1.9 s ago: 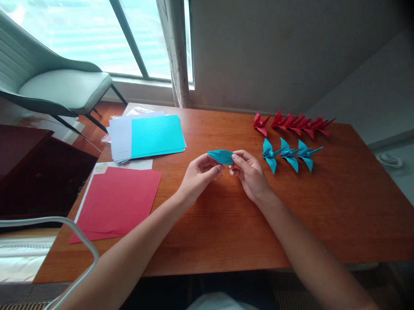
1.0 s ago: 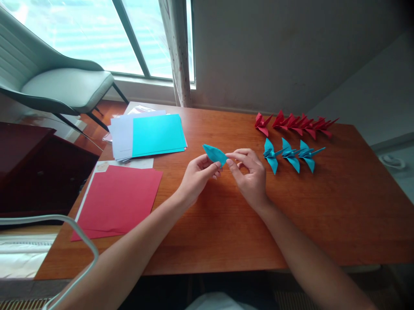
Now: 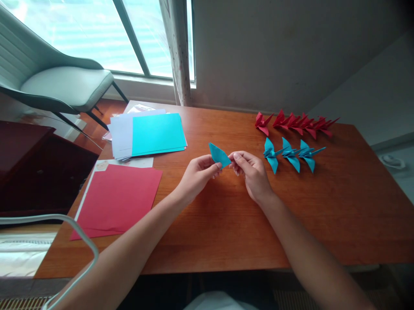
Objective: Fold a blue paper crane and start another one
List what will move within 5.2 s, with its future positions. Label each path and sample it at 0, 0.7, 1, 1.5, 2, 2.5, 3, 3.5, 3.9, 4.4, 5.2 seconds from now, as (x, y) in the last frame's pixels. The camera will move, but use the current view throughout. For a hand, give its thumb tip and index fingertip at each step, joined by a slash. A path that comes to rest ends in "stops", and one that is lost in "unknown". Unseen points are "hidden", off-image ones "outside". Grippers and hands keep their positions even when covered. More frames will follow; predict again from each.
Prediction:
blue folded paper crane: (220, 157) (218, 156) (216, 154) (217, 154) (217, 155) (220, 158) (223, 156) (221, 156) (224, 160) (227, 166) (229, 172)
left hand: (225, 165)/(225, 168) (227, 165)/(227, 166) (226, 164)/(227, 166) (224, 167)/(226, 167) (224, 166)/(226, 168) (228, 166)/(226, 167) (226, 163)/(223, 169) (223, 162)/(218, 159) (228, 166)/(224, 167) (228, 169)/(227, 172) (230, 173)/(229, 175)
right hand: (234, 154)/(228, 160) (228, 162)/(221, 162) (223, 165)/(220, 162) (224, 164)/(222, 165) (221, 166)/(224, 163) (227, 161)/(225, 159) (226, 163)/(224, 160) (225, 163)/(223, 162) (222, 165)/(224, 163) (227, 163)/(227, 162) (229, 161)/(232, 165)

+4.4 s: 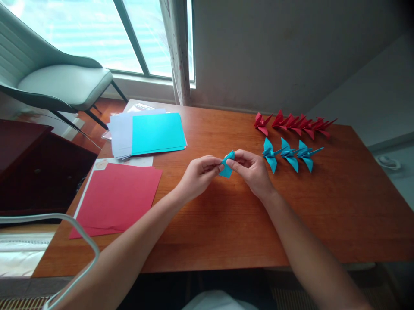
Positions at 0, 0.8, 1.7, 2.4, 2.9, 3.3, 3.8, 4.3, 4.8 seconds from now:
left hand: (228, 168)/(226, 171) (230, 172)/(228, 174) (233, 171)/(226, 177) (233, 179)/(229, 180) (234, 174)/(229, 178) (232, 169)/(228, 173) (233, 172)/(225, 179) (234, 174)/(226, 178) (231, 167)/(227, 172)
right hand: (227, 162)/(226, 161) (229, 160)/(231, 164) (225, 163)/(226, 165) (229, 159)/(229, 163) (229, 158)/(229, 162) (229, 157)/(229, 162) (231, 157)/(233, 163) (233, 153)/(233, 158) (229, 158)/(227, 160)

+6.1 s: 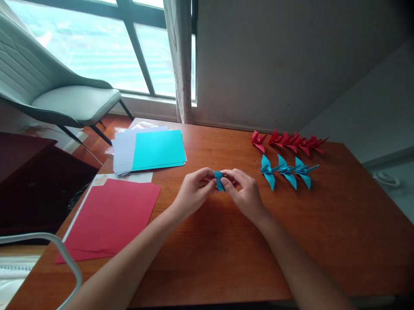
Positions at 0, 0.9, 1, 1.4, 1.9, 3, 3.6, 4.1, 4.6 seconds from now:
blue folded paper crane: (219, 181) (222, 177) (222, 176) (222, 175) (222, 176) (220, 176) (225, 177) (228, 178) (226, 174)
right hand: (222, 180)/(219, 176) (229, 176)/(230, 176) (229, 175)/(231, 175) (228, 177)/(228, 174) (227, 178)/(224, 177) (224, 176)/(221, 175) (234, 168)/(234, 170) (236, 168)/(238, 171) (240, 166)/(239, 166)

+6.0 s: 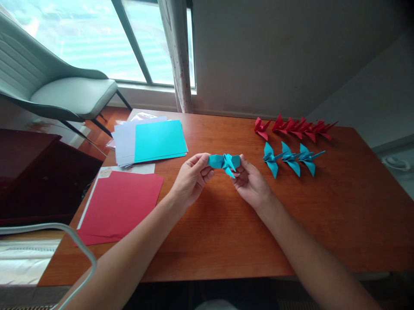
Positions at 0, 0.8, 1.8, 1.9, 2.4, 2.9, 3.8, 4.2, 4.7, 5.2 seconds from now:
blue folded paper crane: (226, 163) (230, 169) (226, 160) (227, 162) (231, 169) (227, 161) (225, 171) (225, 173) (226, 162) (228, 170)
left hand: (211, 155)/(208, 158) (214, 157)/(213, 158) (210, 155)/(211, 159) (211, 155)/(212, 161) (216, 159)/(216, 163) (214, 156)/(213, 159) (218, 171)/(214, 183) (218, 174)/(212, 185) (219, 164)/(221, 174) (217, 166)/(211, 180)
right hand: (240, 154)/(240, 161) (238, 155)/(239, 159) (239, 155)/(240, 158) (238, 155)/(238, 159) (238, 156)/(240, 159) (239, 155)/(240, 157) (232, 171)/(232, 183) (234, 171)/(236, 182) (238, 162)/(233, 169) (240, 164)/(245, 176)

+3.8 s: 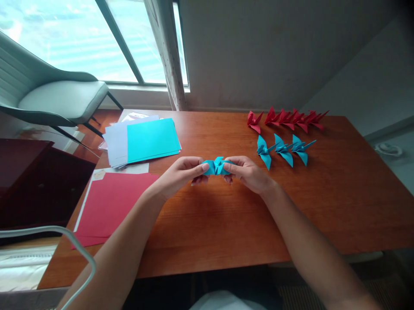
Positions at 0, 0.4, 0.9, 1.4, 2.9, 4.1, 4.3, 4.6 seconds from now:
blue folded paper crane: (217, 166) (216, 168) (217, 157) (219, 164) (215, 154) (218, 165) (217, 160) (218, 164)
left hand: (209, 166)/(206, 178) (209, 169)/(204, 180) (209, 159)/(212, 169) (207, 161)/(203, 175) (202, 155)/(202, 163) (203, 155)/(204, 148) (199, 151)/(200, 144) (203, 151)/(205, 152)
right hand: (223, 166)/(224, 178) (225, 165)/(227, 176) (228, 156)/(224, 163) (230, 157)/(236, 170) (236, 149)/(232, 157) (229, 155)/(230, 150) (232, 150)/(230, 149) (232, 150)/(232, 154)

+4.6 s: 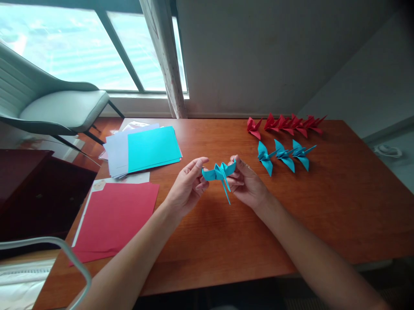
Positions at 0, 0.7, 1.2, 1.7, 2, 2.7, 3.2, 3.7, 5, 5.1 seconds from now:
blue folded paper crane: (221, 173) (222, 163) (222, 175) (221, 181) (220, 174) (223, 167) (220, 176) (222, 182) (215, 183) (217, 184)
left hand: (205, 160)/(207, 161) (196, 158)/(198, 154) (207, 166)/(208, 160) (214, 170)/(212, 161) (202, 163)/(205, 161) (205, 163)/(206, 161) (207, 167)/(204, 180) (216, 175)/(205, 188) (216, 179)/(214, 176) (216, 184)/(216, 179)
right hand: (234, 159)/(234, 162) (238, 154)/(237, 156) (234, 165)/(233, 159) (228, 175)/(233, 171) (231, 167)/(233, 163) (231, 162)/(231, 161) (227, 166)/(227, 163) (228, 178)/(228, 169) (222, 184)/(219, 170) (221, 185)/(217, 171)

